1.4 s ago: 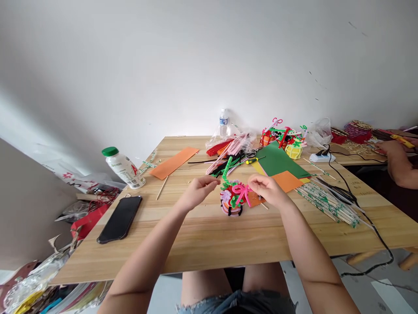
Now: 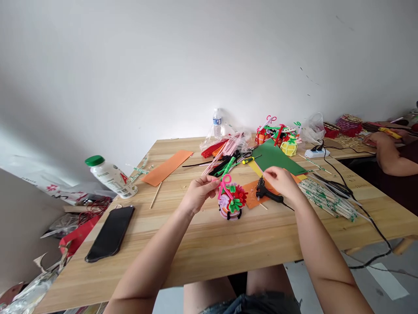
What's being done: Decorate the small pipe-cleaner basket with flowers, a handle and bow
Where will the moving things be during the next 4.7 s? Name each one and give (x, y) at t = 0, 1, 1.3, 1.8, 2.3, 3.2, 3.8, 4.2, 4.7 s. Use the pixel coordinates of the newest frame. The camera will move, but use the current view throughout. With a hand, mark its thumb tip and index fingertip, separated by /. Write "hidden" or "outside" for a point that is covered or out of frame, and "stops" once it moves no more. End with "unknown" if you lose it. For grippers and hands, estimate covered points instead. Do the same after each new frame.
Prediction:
pink pipe-cleaner bow: (224, 185) (219, 185) (218, 185) (218, 184) (212, 177) stops
black hot glue gun: (265, 191) (263, 190) (271, 179) (295, 166) (263, 187) (258, 189) stops
left hand: (222, 182)/(218, 184) (218, 183)/(214, 184) (217, 183)/(213, 184) (216, 181)/(212, 184) (211, 176)/(210, 178) stops
right hand: (262, 175)/(261, 176) (268, 197)/(267, 194) (273, 183)/(272, 187) (299, 165)/(280, 168) (266, 192)/(253, 200) (255, 191)/(254, 206) (254, 191)/(258, 206) (255, 191)/(261, 207) (254, 192)/(257, 207)

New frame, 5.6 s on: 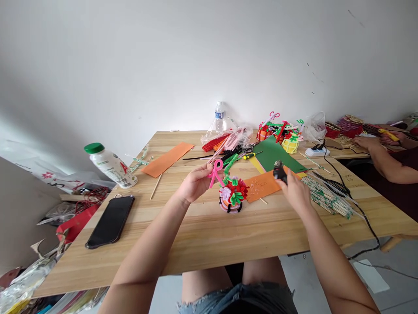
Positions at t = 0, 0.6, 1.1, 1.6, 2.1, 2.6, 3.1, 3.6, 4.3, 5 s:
pink pipe-cleaner bow: (216, 171) (223, 174) (226, 174) (228, 174) stops
left hand: (214, 169)/(214, 171) (220, 170)/(218, 174) (223, 171)/(221, 174) (223, 171)/(224, 174) (224, 172)/(224, 174) (224, 172)/(227, 173) (224, 173)/(227, 171) (226, 173)/(228, 173) (225, 174)/(225, 170) (224, 173)/(223, 173)
right hand: (280, 180)/(288, 171) (246, 172)/(243, 169) (231, 166)/(232, 170) (232, 166)/(235, 172) (233, 168)/(235, 171) (233, 169)/(234, 174) (232, 168)/(235, 172) (234, 170)/(235, 172) stops

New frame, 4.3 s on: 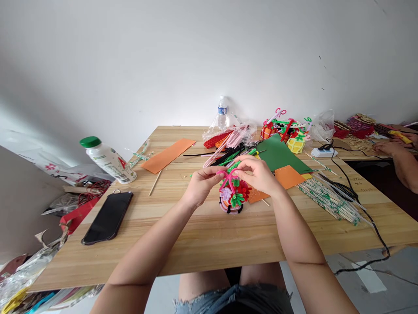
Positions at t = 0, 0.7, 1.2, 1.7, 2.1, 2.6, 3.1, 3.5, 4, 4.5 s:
left hand: (226, 174)/(227, 170) (225, 174)/(224, 173) (226, 174)/(225, 173) (230, 175)/(222, 176) (233, 178)/(222, 180) (233, 178)/(224, 181) (232, 177)/(223, 179) (222, 169)/(223, 178) (218, 167)/(219, 175) (221, 170)/(217, 178)
right hand: (235, 171)/(237, 174) (236, 171)/(239, 174) (237, 172)/(240, 175) (236, 171)/(239, 174) (237, 171)/(240, 174) (236, 171)/(240, 175) (237, 170)/(238, 171) (243, 163)/(238, 162) (249, 165)/(238, 162) (248, 165)/(238, 162)

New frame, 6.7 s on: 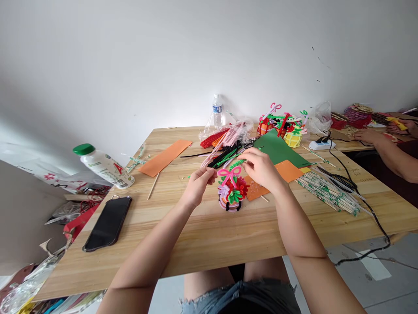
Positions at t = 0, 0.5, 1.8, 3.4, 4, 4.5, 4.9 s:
left hand: (216, 169)/(215, 177) (217, 169)/(215, 177) (229, 175)/(227, 176) unknown

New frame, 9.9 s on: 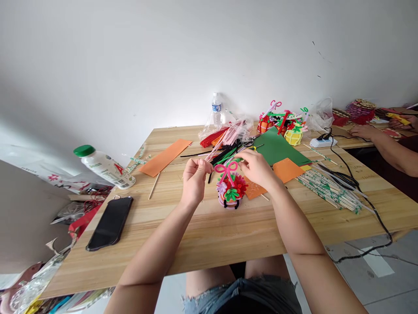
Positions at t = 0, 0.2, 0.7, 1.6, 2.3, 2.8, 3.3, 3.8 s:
left hand: (205, 159)/(204, 168) (214, 163)/(209, 167) (196, 156)/(196, 166) (205, 160)/(204, 168) (220, 190)/(225, 191) (231, 282)/(256, 282) (200, 249)/(210, 254) (213, 194)/(214, 171)
right hand: (241, 162)/(232, 160) (242, 162)/(232, 158) (241, 163)/(232, 159) (240, 166)/(230, 161) (243, 171)/(233, 168) (245, 279)/(230, 304) (283, 235)/(283, 252) (254, 175)/(255, 182)

